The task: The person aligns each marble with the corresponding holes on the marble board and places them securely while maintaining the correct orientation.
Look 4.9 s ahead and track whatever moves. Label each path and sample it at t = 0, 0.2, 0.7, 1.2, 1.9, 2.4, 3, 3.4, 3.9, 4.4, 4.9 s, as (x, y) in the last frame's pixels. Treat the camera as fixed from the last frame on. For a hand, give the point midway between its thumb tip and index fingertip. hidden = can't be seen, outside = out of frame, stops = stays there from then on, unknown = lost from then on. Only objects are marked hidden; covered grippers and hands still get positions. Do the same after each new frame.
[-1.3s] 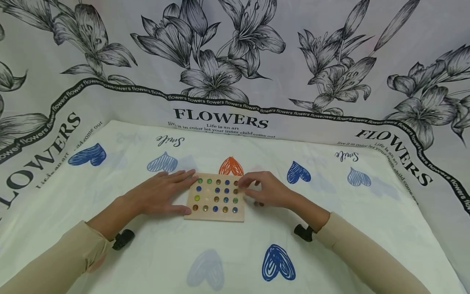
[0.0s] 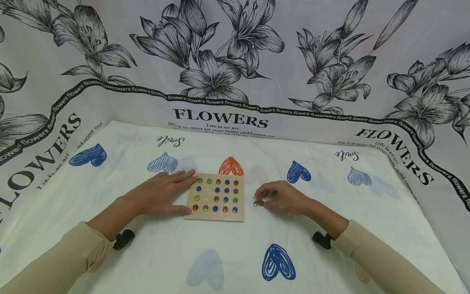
red-amber glass marble: (261, 203) (261, 202) (257, 196) (239, 195) (214, 196) (207, 196) stops
right hand: (253, 203) (253, 203) (249, 197) (231, 192) (206, 195) (198, 197) (197, 198) (209, 193) (234, 194) (246, 202) (249, 205)

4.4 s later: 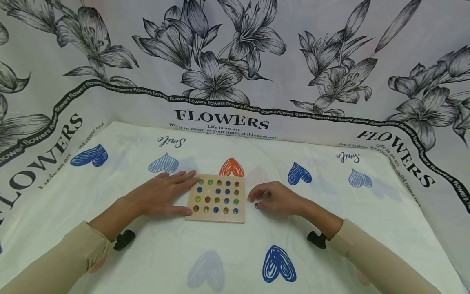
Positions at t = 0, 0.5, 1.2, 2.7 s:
smoky clear glass marble: (257, 206) (259, 207) (248, 197) (211, 189)
right hand: (247, 203) (250, 206) (240, 199) (204, 190)

